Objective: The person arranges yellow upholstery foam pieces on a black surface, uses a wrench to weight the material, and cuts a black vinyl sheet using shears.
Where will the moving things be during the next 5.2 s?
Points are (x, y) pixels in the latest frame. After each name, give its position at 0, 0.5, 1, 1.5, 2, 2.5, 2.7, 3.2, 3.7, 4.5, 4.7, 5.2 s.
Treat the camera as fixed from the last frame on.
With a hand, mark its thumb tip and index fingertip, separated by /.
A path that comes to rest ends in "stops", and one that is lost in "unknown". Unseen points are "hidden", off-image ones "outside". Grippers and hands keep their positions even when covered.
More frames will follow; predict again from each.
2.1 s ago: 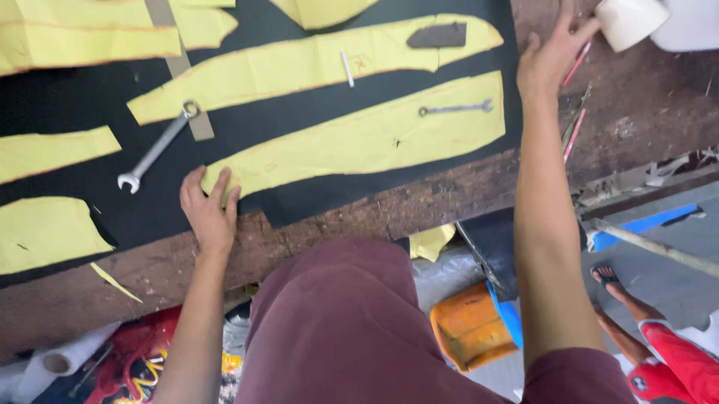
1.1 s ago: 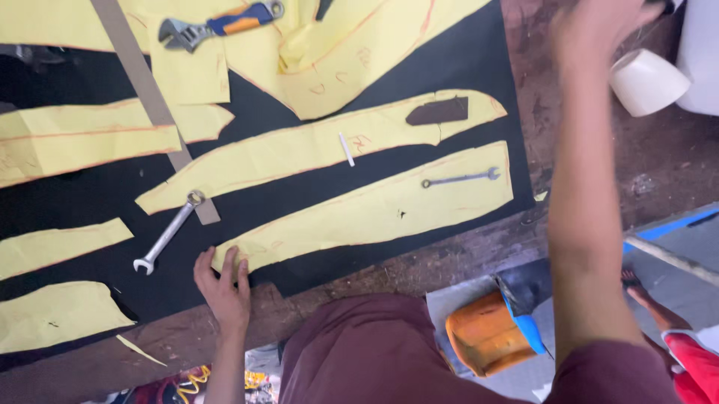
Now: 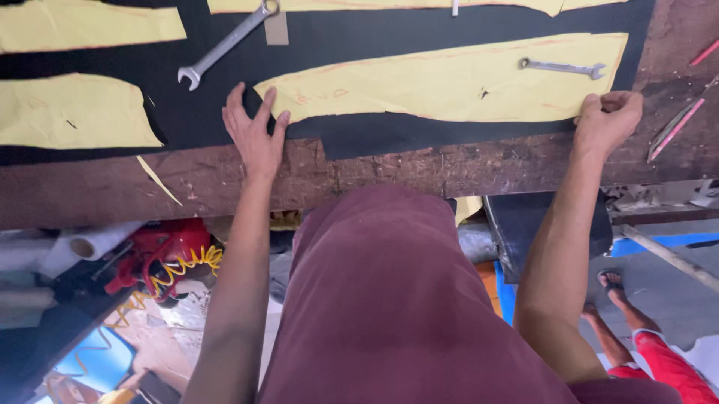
long tapered yellow pattern piece: (444, 85) (451, 78) (450, 75) (447, 85) (446, 85) (447, 84) (450, 85) (448, 77) (421, 73) stops
wide curved yellow pattern piece: (62, 112) (62, 112) (62, 112) (62, 112) (62, 112) (62, 112) (62, 112) (62, 112) (62, 112) (26, 162) (18, 157) (9, 164)
large silver combination wrench: (228, 43) (228, 43) (228, 43) (228, 43) (228, 43) (228, 43) (228, 43) (228, 43) (228, 43) (101, 94) (112, 82) (96, 35)
left hand: (287, 114)/(273, 91) (280, 118)/(258, 91) (282, 119)/(259, 94) (282, 123)/(261, 96) (285, 121)/(264, 95) (286, 119)/(264, 92) (289, 120)/(267, 94) (283, 118)/(261, 90) (268, 124)/(242, 100) (108, 155)/(75, 145) (77, 162)/(42, 146) (37, 174)/outside
right hand: (591, 98)/(609, 94) (603, 85)/(644, 80) (601, 86)/(626, 83) (606, 93)/(617, 95) (602, 89)/(616, 89) (614, 81)/(616, 87) (617, 79)/(623, 85) (614, 80)/(624, 81) (431, 97)/(432, 79) (134, 113)/(99, 87) (122, 93)/(106, 82) (79, 158)/(40, 124)

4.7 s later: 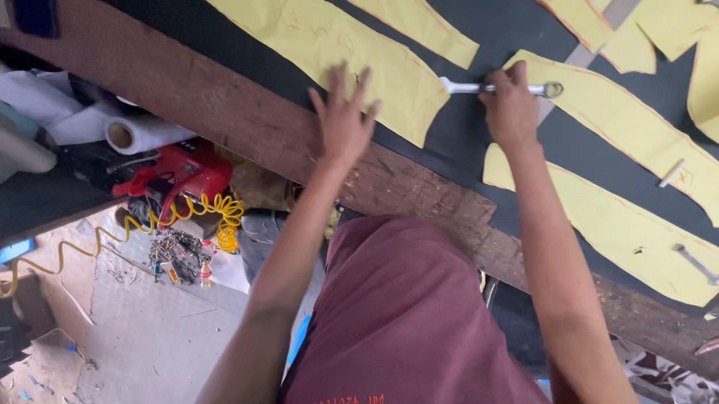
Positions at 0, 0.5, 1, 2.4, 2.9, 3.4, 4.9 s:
wide curved yellow pattern piece: (331, 54) (311, 49) (323, 53) (320, 51) (317, 43) (317, 43) (322, 54)
narrow yellow pattern strip: (416, 22) (416, 22) (416, 22) (416, 22) (432, 11) outside (385, 7)
large silver combination wrench: (500, 89) (525, 54) stops
left hand: (380, 103)/(366, 67) (329, 80)/(300, 38) (201, 0)/outside (265, 38)/outside outside outside (333, 74)/(325, 30)
right hand: (484, 96)/(489, 81) (401, 111)/(414, 66) (403, 127)/(429, 84) (416, 133)/(441, 92) (467, 62)/(485, 32) (457, 51)/(473, 18) (433, 143)/(457, 118)

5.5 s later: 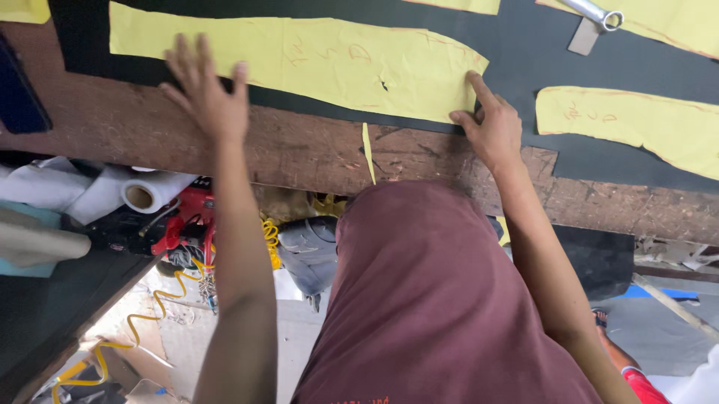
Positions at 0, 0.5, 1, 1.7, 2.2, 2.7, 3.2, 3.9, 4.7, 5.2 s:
long tapered yellow pattern piece: (657, 126) (657, 126) (657, 126) (657, 126) (657, 126) (683, 146) (648, 127) (674, 136) outside outside
large silver combination wrench: (586, 8) (586, 8) (586, 8) (586, 8) (586, 8) (586, 8) (586, 8) (586, 8) (586, 8) (630, 33)
thin yellow scrap strip: (367, 151) (367, 151) (367, 151) (364, 136) (231, 162) (288, 156) stops
left hand: (243, 68)/(203, 32) (180, 50)/(117, 12) (173, 60)/(110, 12) (380, 177)/(382, 143) (277, 152)/(250, 132) (608, 144)/(634, 122) (604, 132)/(616, 108) (608, 124)/(625, 96) (584, 122)/(591, 89) (572, 134)/(569, 97)
right hand: (453, 117)/(474, 72) (451, 117)/(473, 70) (453, 116)/(476, 71) (483, 143)/(504, 118) (506, 147)/(513, 128) (631, 135)/(654, 110) (714, 151)/outside outside outside (629, 52)/(648, 24)

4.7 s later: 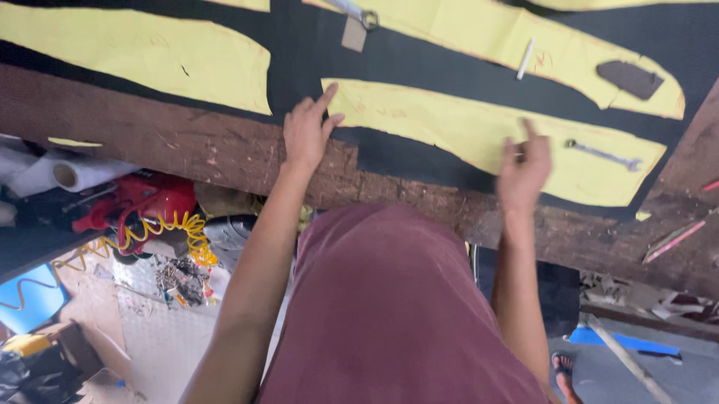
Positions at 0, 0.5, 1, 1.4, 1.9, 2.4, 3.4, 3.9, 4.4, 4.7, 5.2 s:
long tapered yellow pattern piece: (489, 135) (464, 129) stops
large silver combination wrench: (348, 8) (353, 19) (346, 16) (379, 106) (385, 106) (374, 91) stops
adjustable wrench with blue and orange handle: hidden hidden hidden hidden hidden outside outside (522, 6) (524, 100) (525, 143) (532, 155)
left hand: (341, 112)/(333, 77) (329, 124)/(315, 85) (333, 123)/(317, 85) (325, 118)/(310, 78) (318, 104)/(305, 70) outside unknown
right hand: (511, 140)/(525, 118) (360, 39)/(359, 9) (342, 17)/(342, 10) (406, 120)/(403, 106) (433, 108)/(434, 98) (429, 139)/(430, 132) (421, 153)/(425, 149) (401, 153)/(406, 146) (494, 175)/(499, 168) (579, 174)/(595, 167) (613, 176)/(625, 167)

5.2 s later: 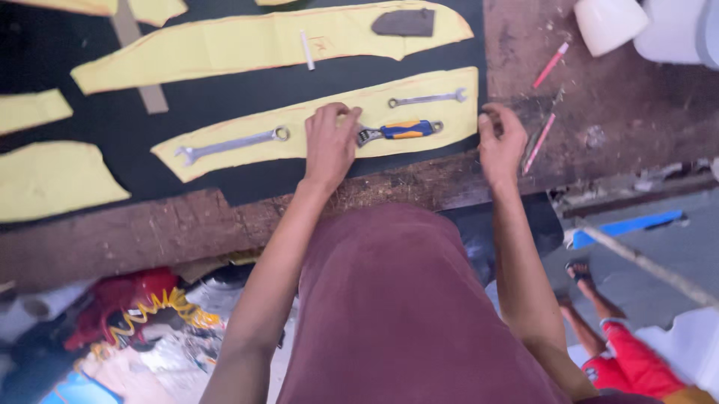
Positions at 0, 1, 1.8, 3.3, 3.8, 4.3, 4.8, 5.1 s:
black tailor's shears: outside outside outside outside outside outside (15, 81) (276, 132)
long yellow pattern piece with rounded tip: (270, 43) (270, 43) (350, 8) (298, 22) stops
left hand: (357, 128)/(358, 109) (286, 104)/(267, 79) (268, 52)/(237, 37) (145, 79)/(116, 57) (120, 34)/(104, 2) outside (93, 120)/(86, 98) (301, 149)/(307, 134)
right hand: (477, 118)/(483, 104) outside (445, 10)/outside (296, 135)/(290, 123) (277, 144)/(277, 133) (277, 142)/(276, 131) (277, 143)/(274, 131) (348, 145)/(338, 128)

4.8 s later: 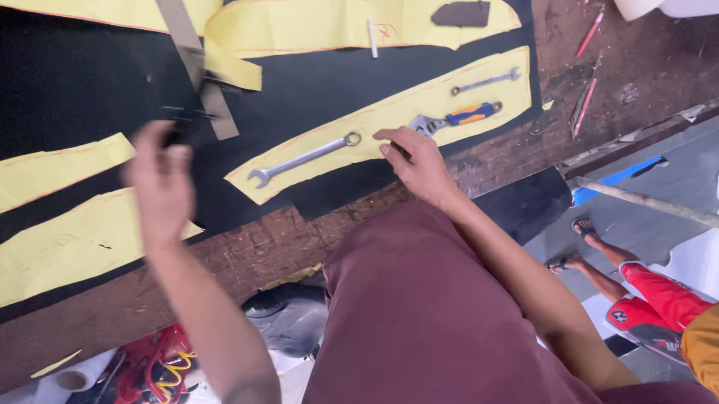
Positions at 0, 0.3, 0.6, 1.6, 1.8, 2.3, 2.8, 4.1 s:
black tailor's shears: (189, 123) (461, 139) (528, 136) (632, 40) (623, 37) (599, 12) (599, 12) hidden
left hand: (182, 154)/(170, 130) (417, 153)/(422, 136) (489, 144)/(495, 138) outside outside outside outside outside
right hand: (383, 150)/(377, 138) (471, 143)/(463, 127) (537, 163)/(525, 138) (599, 83)/(619, 67) (597, 80)/(613, 57) (416, 71)/(409, 51) (252, 139)/(242, 133) (129, 103)/(107, 89)

